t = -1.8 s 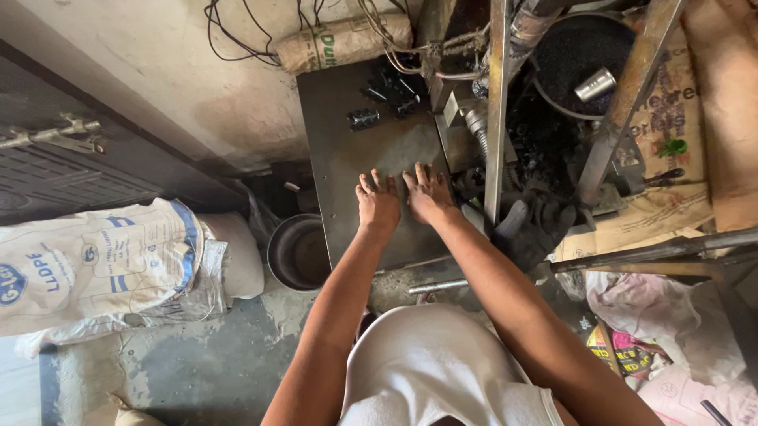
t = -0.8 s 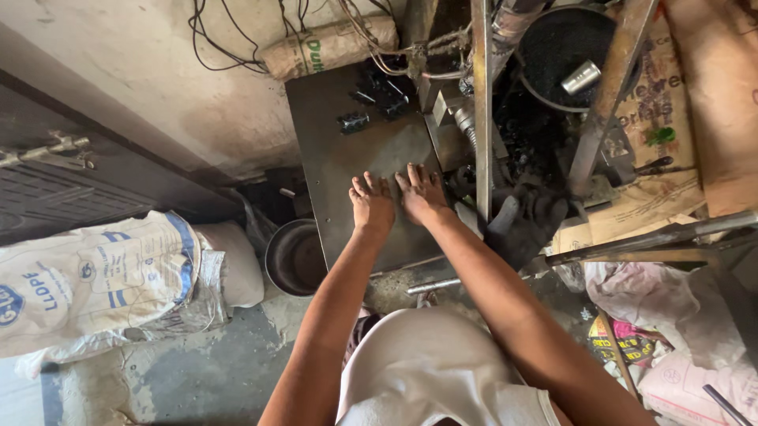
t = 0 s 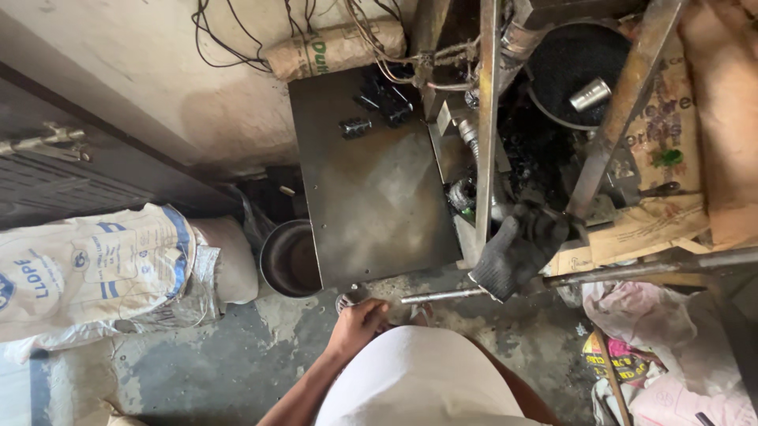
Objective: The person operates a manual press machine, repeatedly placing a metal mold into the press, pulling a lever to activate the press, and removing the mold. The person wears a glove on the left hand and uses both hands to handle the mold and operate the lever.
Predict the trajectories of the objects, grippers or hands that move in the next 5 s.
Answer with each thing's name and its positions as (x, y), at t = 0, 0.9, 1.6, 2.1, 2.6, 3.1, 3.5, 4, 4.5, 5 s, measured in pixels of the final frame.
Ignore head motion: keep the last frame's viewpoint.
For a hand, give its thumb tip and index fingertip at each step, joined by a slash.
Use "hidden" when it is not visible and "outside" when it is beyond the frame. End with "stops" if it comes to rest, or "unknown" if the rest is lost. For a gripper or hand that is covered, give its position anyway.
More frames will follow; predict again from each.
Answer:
left hand: (387, 308)/(388, 305) (481, 269)/(480, 281) (468, 289)/(472, 276) (434, 271)/(437, 263) (450, 264)/(453, 245) (438, 247)/(457, 229) (457, 236)/(467, 223) (413, 254)/(458, 225) (434, 200)/(437, 201) (468, 122)/(462, 125)
right hand: (425, 312)/(423, 302) (487, 329)/(481, 323) (491, 290)/(488, 276) (472, 333)/(469, 320) (468, 322)/(458, 315) (468, 323)/(457, 313) (471, 328)/(453, 323) (462, 350)/(450, 340) outside outside/(751, 278)

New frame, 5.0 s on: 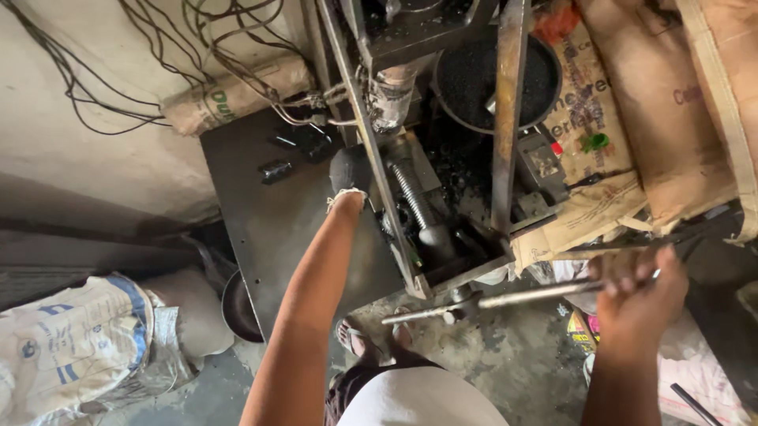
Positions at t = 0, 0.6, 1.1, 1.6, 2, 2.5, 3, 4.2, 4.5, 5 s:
long steel crank bar: (515, 298) (457, 329) (518, 288) (520, 295) (483, 294) (485, 285) (474, 290) (485, 290) stops
small black switch lever: (584, 182) (584, 182) (584, 182) (584, 182) (576, 170) (566, 154) (555, 137) (559, 132) stops
left hand: (374, 154)/(372, 156) (366, 158)/(366, 155) (394, 345)/(390, 319) (396, 350)/(380, 345) (370, 359)/(361, 352) (411, 324)/(403, 323) (430, 334)/(412, 334) (427, 332)/(414, 341) stops
right hand: (668, 253)/(643, 283) (440, 406)/(437, 386) (646, 219)/(653, 218) (631, 229)/(633, 227) (599, 226)/(591, 226) (604, 201)/(606, 197) (548, 143)/(549, 132) (555, 128)/(548, 126) stops

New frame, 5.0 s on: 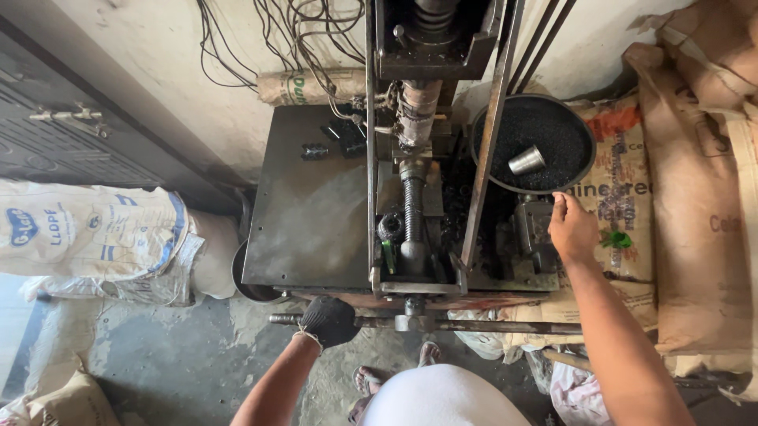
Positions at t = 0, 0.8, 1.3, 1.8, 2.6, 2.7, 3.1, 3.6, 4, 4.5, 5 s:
long steel crank bar: (432, 323) (441, 308) (442, 308) (448, 326) (455, 323) (457, 325) (454, 321) (445, 318) (497, 343) (470, 319) (475, 339)
small black switch lever: (557, 201) (567, 249) (565, 257) hidden hidden hidden (567, 246) stops
left hand: (356, 322)/(343, 324) (357, 308)/(345, 309) (344, 305)/(333, 302) (314, 303)/(308, 302) (316, 306)/(312, 302) (319, 307)/(311, 304) (317, 306)/(309, 305) (345, 303)/(350, 297) (298, 251)/(303, 249) (301, 255)/(306, 250) (364, 186)/(360, 165)
right hand: (559, 197)/(555, 193) (569, 246)/(572, 242) (578, 252)/(583, 246) (511, 176)/(514, 178) (588, 131)/(593, 131) (624, 158)/(628, 154) (621, 295)/(608, 307) (509, 301)/(498, 275) (349, 297)/(351, 298) (597, 293)/(593, 300) (472, 174)/(470, 174)

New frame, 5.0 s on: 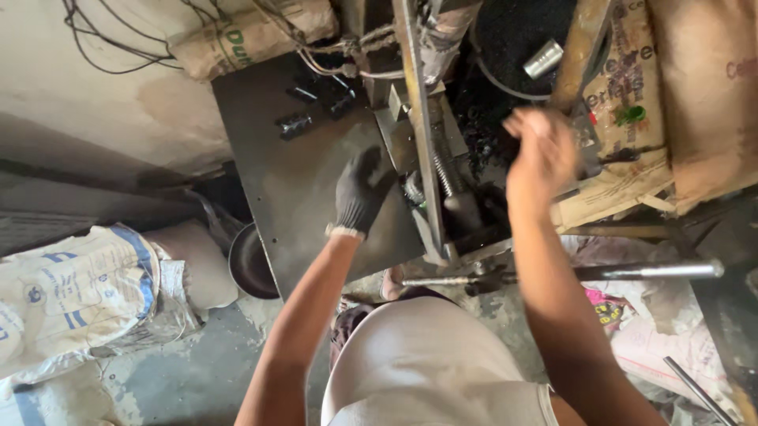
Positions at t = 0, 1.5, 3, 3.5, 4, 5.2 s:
metal mold half with pins: (406, 92) (328, 217) (317, 245) (311, 243) (315, 244) (324, 227)
metal mold half with cavities: (409, 102) (336, 212) (353, 220) (350, 221) (350, 221) (333, 234)
black molded plastic piece: hidden hidden (355, 219) (354, 205) (345, 144) hidden
left hand: (393, 175)/(374, 151) (349, 229)/(320, 194) (329, 276)/(282, 226) (327, 273)/(278, 226) (327, 271)/(285, 226) (329, 260)/(310, 213)
right hand: (541, 130)/(532, 129) (466, 211)/(470, 208) (365, 214)/(377, 206) (359, 185)/(363, 187) (367, 139)/(371, 141) (333, 259)/(325, 205)

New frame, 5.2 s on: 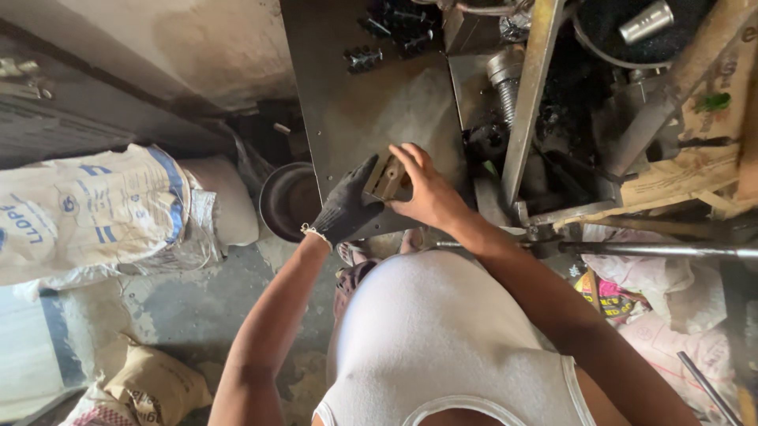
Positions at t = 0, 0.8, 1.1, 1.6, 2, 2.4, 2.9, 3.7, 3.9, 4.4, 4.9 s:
long steel crank bar: (592, 248) (592, 248) (592, 248) (592, 248) (592, 248) (592, 248) (592, 248) (499, 267) (581, 229) (561, 252) (535, 249)
metal mold half with pins: (378, 175) (448, 76) (457, 52) (457, 57) (467, 57) hidden hidden hidden hidden hidden (481, 46)
metal mold half with cavities: (392, 180) (462, 80) (464, 63) (466, 67) (471, 67) hidden hidden hidden hidden hidden (484, 55)
left hand: (381, 206)/(371, 156) (462, 95)/(434, 75) (458, 83)/(433, 45) (460, 81)/(433, 66) (463, 79)/(457, 71) (481, 70)/(468, 75) (438, 117)/(435, 92) (362, 208)/(364, 196) (402, 226)/(409, 213) (433, 279)/(420, 272) (402, 272)/(378, 280)
right hand: (390, 205)/(395, 146) (543, 171)/(554, 158) (537, 170)/(548, 163) (535, 174)/(544, 172) (533, 175)/(543, 175) (535, 176)/(547, 176) (625, 239)/(632, 231) (502, 282)/(486, 254) (690, 227)/(676, 227) (731, 211)/(737, 208) (673, 197)/(659, 199)

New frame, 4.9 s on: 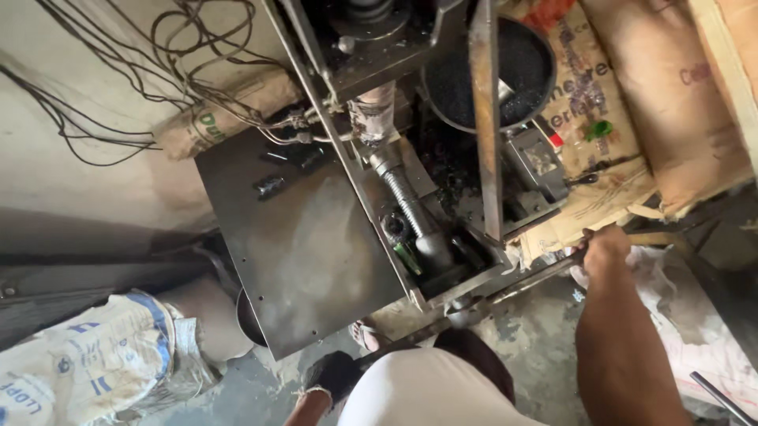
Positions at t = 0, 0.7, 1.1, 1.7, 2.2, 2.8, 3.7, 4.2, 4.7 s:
long steel crank bar: (491, 299) (494, 291) (482, 289) (484, 288) (490, 288) (494, 289) (499, 288) (489, 281) (494, 277)
small black switch lever: (582, 180) (582, 180) (567, 153) (554, 133) (559, 129) (558, 130) (570, 125) (565, 146) (583, 167)
left hand: (369, 357)/(352, 369) (421, 328)/(412, 333) (421, 333)/(413, 337) (431, 331)/(419, 336) (439, 331)/(426, 336) (440, 332)/(426, 340) (438, 328)/(427, 335) (431, 322)/(419, 323) (431, 321)/(421, 324)
right hand: (604, 215)/(594, 220) (614, 196)/(609, 193) (550, 158)/(549, 141) (540, 126)/(538, 126) (548, 125)/(542, 122) (550, 124)/(544, 120) (566, 119)/(556, 114) (555, 148)/(556, 136) (585, 162)/(577, 149)

